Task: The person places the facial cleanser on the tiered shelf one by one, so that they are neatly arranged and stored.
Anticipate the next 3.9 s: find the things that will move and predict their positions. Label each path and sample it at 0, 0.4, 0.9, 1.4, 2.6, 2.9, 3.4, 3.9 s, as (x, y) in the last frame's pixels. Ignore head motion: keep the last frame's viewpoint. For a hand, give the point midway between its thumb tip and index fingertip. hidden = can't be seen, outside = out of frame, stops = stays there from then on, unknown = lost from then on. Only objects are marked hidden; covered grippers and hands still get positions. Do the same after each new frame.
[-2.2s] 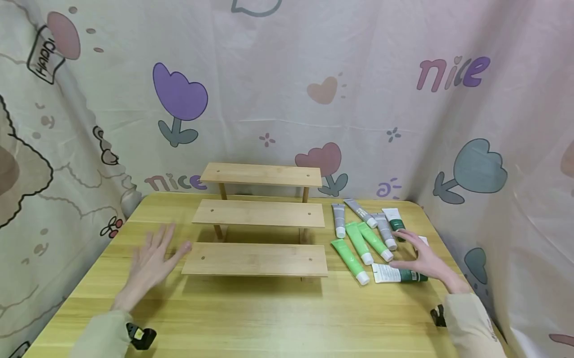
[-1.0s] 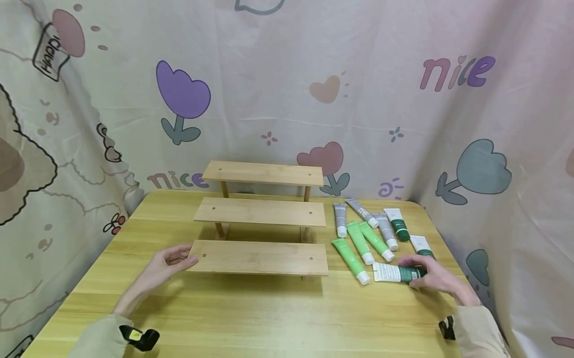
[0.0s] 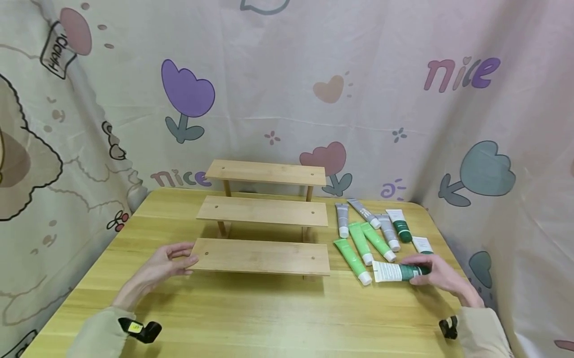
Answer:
white and dark green cleanser tube: (399, 271) (395, 255) (381, 226) (366, 203) (313, 165) (301, 162) (276, 151) (257, 148)
right hand: (402, 276) (397, 258) (381, 230) (368, 207) (310, 173) (293, 166) (266, 153) (246, 150)

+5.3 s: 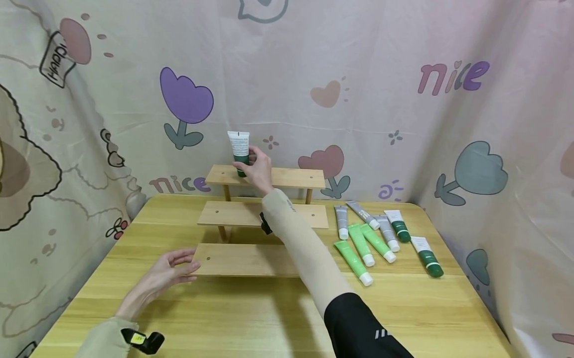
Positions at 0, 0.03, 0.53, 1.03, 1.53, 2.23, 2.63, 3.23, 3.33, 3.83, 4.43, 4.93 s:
right hand: (231, 155) (231, 155) (230, 155) (230, 155) (243, 158) (276, 181) (313, 201) (351, 235) (353, 239) (361, 256) (357, 266) (358, 270)

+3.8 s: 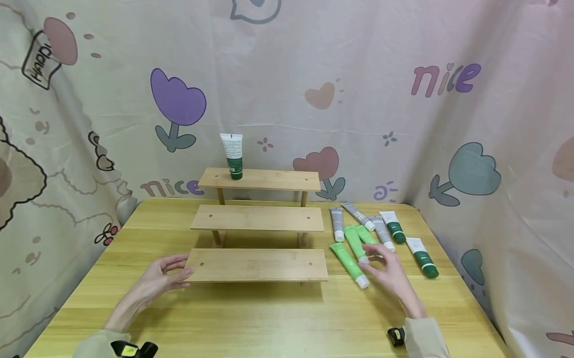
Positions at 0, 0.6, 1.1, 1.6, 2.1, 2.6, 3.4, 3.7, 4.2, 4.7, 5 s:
light green cleanser tube: (349, 265) (349, 265) (349, 264) (349, 264) (349, 264) (349, 264) (348, 254) (348, 250) (347, 243) (342, 231) (338, 222)
right hand: (358, 259) (353, 269) (354, 272) (353, 271) (351, 270) (352, 270) (354, 265) (353, 262) (351, 254) (343, 242) (337, 234)

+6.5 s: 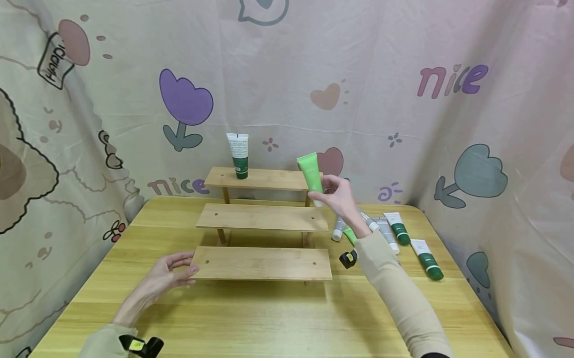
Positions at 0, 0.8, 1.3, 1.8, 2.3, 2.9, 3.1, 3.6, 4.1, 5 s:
light green cleanser tube: (312, 179) (297, 163) (290, 157) (286, 154) (279, 153) (275, 155) stops
right hand: (306, 188) (291, 172) (283, 165) (277, 161) (270, 160) (266, 161) (264, 161) (264, 162) (264, 163) (283, 176)

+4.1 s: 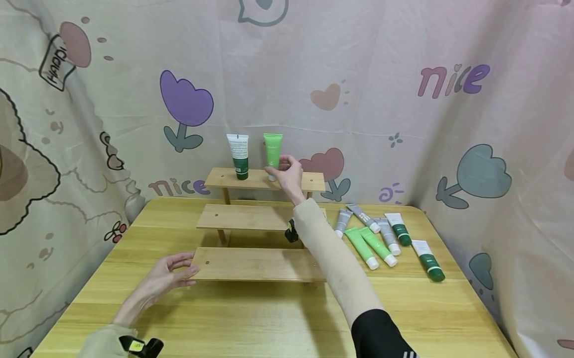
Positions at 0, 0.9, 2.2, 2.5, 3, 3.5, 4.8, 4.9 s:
right hand: (264, 163) (283, 176) (357, 239) (363, 249) (364, 254) (364, 255) (368, 264) (367, 263)

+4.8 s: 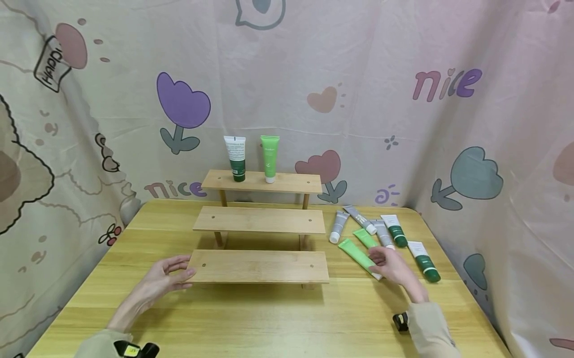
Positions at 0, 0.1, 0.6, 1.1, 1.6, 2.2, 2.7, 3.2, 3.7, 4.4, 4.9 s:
light green cleanser tube: (361, 259) (360, 258) (360, 258) (359, 258) (359, 254) (358, 242) (356, 231) (355, 218) (351, 205) (341, 190) (334, 181)
right hand: (364, 265) (363, 264) (361, 265) (363, 266) (363, 261) (361, 253) (359, 241) (354, 228) (350, 215) (337, 200) (329, 190)

